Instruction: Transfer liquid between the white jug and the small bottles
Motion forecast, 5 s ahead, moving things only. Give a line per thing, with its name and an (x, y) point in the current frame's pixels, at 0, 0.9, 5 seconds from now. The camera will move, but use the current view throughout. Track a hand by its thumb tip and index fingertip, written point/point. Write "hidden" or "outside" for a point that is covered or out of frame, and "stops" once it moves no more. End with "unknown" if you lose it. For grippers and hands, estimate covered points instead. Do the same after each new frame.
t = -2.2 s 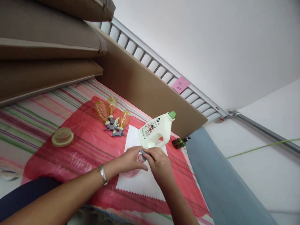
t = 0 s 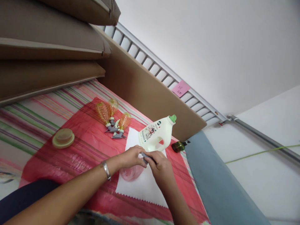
pink spray bottle with grey trigger: (133, 169) (140, 164) (185, 156)
left hand: (146, 168)/(149, 158) (137, 180)/(141, 152) (107, 120)/(108, 120)
right hand: (147, 157)/(144, 155) (155, 154)/(152, 149) unknown

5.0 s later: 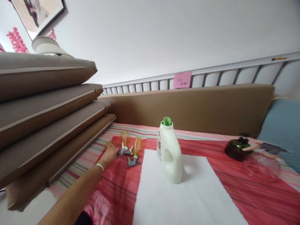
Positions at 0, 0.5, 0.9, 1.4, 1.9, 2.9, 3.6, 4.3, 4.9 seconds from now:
round yellow bottle: (108, 146) (106, 149) (119, 157) outside outside (163, 217) (168, 224) (152, 211) (154, 214)
grey and pale green spray head with tube: (119, 153) (117, 149) (114, 141) (167, 196) (115, 162) (137, 175) stops
white jug with green spout: (169, 151) (169, 151) (169, 151) (169, 151) (169, 151) (169, 151) (169, 151) (190, 170) outside
left hand: (117, 152)/(119, 152) (112, 153)/(116, 150) (112, 151)/(117, 145) (187, 223)/(178, 202) (143, 177)/(137, 164) (136, 177)/(139, 168) outside/(171, 209) (157, 218)/(155, 199) (161, 219)/(158, 203)

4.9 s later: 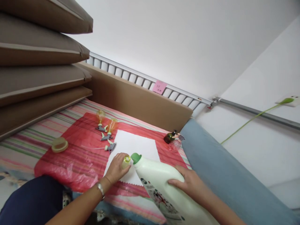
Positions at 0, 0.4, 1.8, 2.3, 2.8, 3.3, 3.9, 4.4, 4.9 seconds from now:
white jug with green spout: (170, 191) (170, 185) (179, 176) (179, 177) (179, 176) (178, 175) stops
right hand: (169, 178)/(171, 176) (167, 177)/(170, 173) (167, 168)/(172, 163) (167, 168)/(172, 162) (167, 168)/(172, 162) (166, 166)/(172, 162) (166, 165)/(171, 159) stops

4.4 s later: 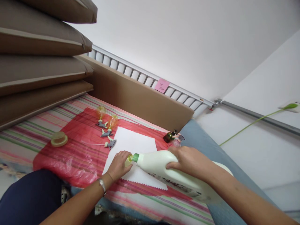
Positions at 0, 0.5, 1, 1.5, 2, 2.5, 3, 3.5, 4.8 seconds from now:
round yellow bottle: (128, 161) (128, 161) (125, 160) (124, 160) (125, 161) (88, 142) (84, 145) (121, 157) (123, 161)
grey and pale green spray head with tube: (111, 144) (111, 144) (111, 144) (111, 144) (111, 144) (110, 144) (118, 141) (161, 161) (130, 147)
white jug with green spout: (180, 174) (179, 173) (162, 171) (139, 132) (137, 129) stops
left hand: (131, 163)/(133, 157) (131, 164)/(132, 156) (128, 163)/(129, 153) (127, 166)/(127, 153) (126, 170)/(127, 154) (96, 144)/(88, 133) (93, 147)/(85, 136) (126, 161)/(124, 148) (127, 165)/(127, 151)
right hand: (168, 165)/(172, 159) (167, 164)/(172, 159) (165, 159)/(166, 158) (146, 132)/(147, 135) (144, 138)/(147, 137) (113, 140)/(116, 140) (119, 137)/(122, 137) (162, 155)/(164, 155) (127, 146)/(127, 144)

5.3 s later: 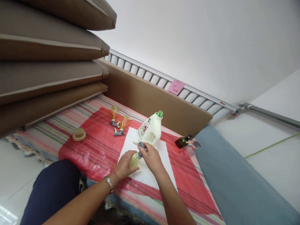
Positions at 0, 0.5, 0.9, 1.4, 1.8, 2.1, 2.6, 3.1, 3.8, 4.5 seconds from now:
round yellow bottle: (135, 161) (135, 161) (135, 162) (135, 161) (135, 162) (135, 160) (131, 166) stops
left hand: (138, 167)/(138, 153) (138, 168)/(137, 153) (137, 169)/(138, 153) (138, 168)/(138, 154) (138, 169)/(138, 154) (141, 165)/(138, 149) (143, 160)/(143, 155) (142, 162)/(142, 153) (142, 162)/(143, 154) (145, 162)/(144, 155)
right hand: (140, 147)/(139, 146) (140, 150)/(139, 151) (141, 151)/(141, 154) (143, 153)/(142, 156) (142, 151)/(143, 156) (142, 151)/(143, 155) stops

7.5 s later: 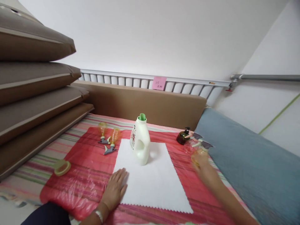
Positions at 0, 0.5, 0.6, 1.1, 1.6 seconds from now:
left hand: (125, 184)/(127, 173) (125, 186)/(129, 175) (124, 187)/(129, 175) (117, 177)/(120, 168) (105, 154)/(111, 146)
right hand: (193, 162)/(190, 157) (170, 196)/(171, 184) stops

